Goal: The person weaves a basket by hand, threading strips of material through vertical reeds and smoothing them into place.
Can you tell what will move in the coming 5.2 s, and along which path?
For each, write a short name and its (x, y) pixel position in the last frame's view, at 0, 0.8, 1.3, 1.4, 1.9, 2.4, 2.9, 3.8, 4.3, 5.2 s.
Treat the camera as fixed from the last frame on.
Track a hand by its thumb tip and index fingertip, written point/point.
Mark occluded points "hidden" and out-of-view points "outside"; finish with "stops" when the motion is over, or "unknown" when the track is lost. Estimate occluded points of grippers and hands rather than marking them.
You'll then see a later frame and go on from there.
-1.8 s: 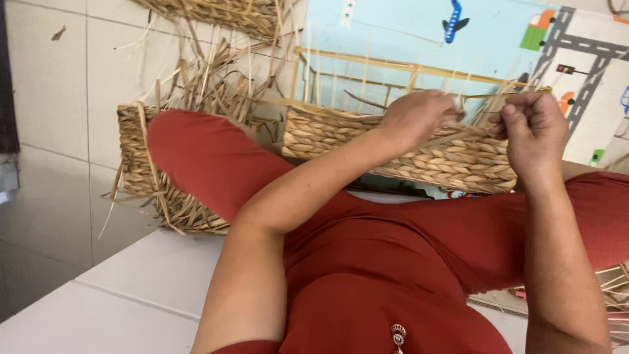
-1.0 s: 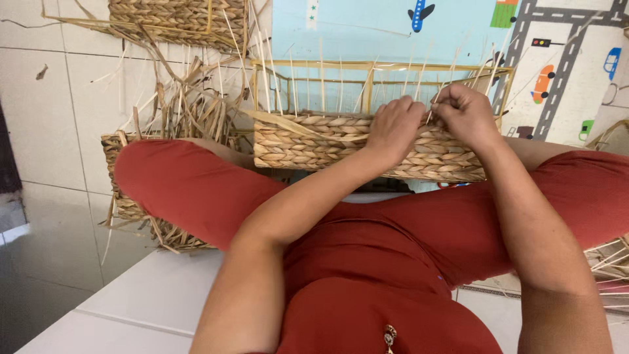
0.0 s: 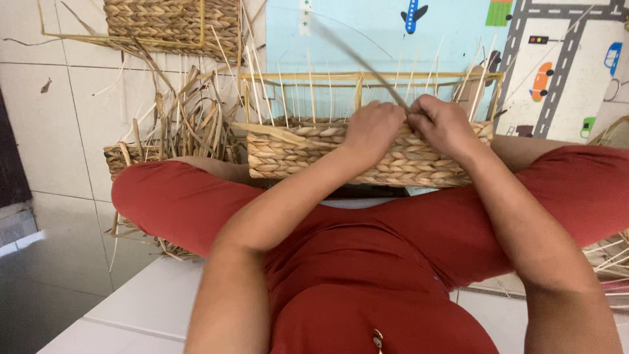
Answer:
long tan weaving strip: (300, 141) (314, 156) (319, 121) (315, 123) (332, 100) (344, 92) (298, 127) (290, 138) (290, 138) (298, 118)
short grey-brown weaving strip: (369, 69) (390, 143) (317, 111) (317, 111) (317, 111) (362, 180) (360, 179) (304, 113) (384, 87) hidden
left hand: (392, 121)/(397, 114) (374, 133)/(378, 124) (369, 117)/(369, 113) (365, 122)/(367, 115) (367, 130)/(365, 119) (396, 111)/(394, 113) (377, 122)/(379, 116) (358, 121)/(360, 115) (382, 123)/(378, 125) (358, 124)/(360, 116)
right hand: (411, 119)/(414, 118) (408, 115)/(407, 114) (405, 114)/(408, 110) (402, 117)/(408, 112) (394, 122)/(401, 120) (403, 123)/(409, 119) (397, 126)/(392, 119) (375, 127)/(378, 123) (390, 118)/(393, 114) (386, 111)/(382, 106)

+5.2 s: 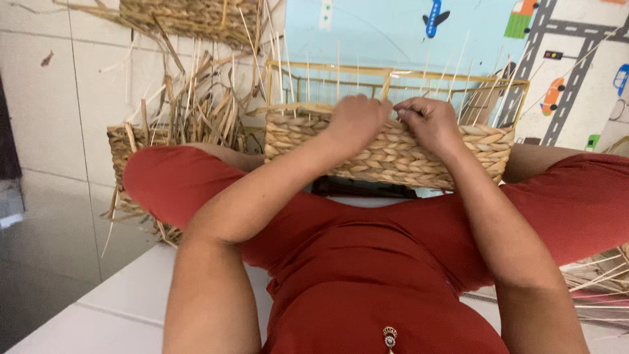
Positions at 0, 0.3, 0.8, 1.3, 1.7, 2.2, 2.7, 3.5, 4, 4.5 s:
long tan weaving strip: (316, 108) (310, 112) (326, 51) (335, 36) (340, 51) (381, 103) (291, 120) (287, 133) stops
short grey-brown weaving strip: hidden hidden hidden hidden hidden (365, 137) (361, 140) (383, 125) (379, 95) (375, 120)
left hand: (372, 121)/(375, 113) (366, 114)/(363, 107) (369, 125)/(372, 110) (375, 101)/(383, 88) (363, 137)/(364, 138) (347, 117)/(339, 122) (220, 118)/(221, 110) (360, 121)/(362, 115) (377, 120)/(376, 115) (371, 121)/(370, 111)
right hand: (401, 110)/(397, 105) (393, 111)/(403, 110) (394, 107)/(399, 105) (389, 116)/(390, 117) (396, 107)/(394, 86) (324, 169)/(324, 167) (397, 109)/(398, 100) (401, 112)/(402, 110) (390, 119)/(391, 120) (381, 124)/(379, 118)

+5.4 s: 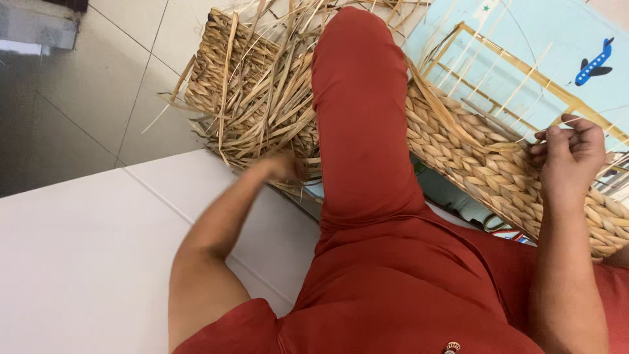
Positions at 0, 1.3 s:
left hand: (300, 179)/(300, 175) (409, 13)/outside
right hand: (552, 132)/(562, 124) (554, 105)/(576, 85)

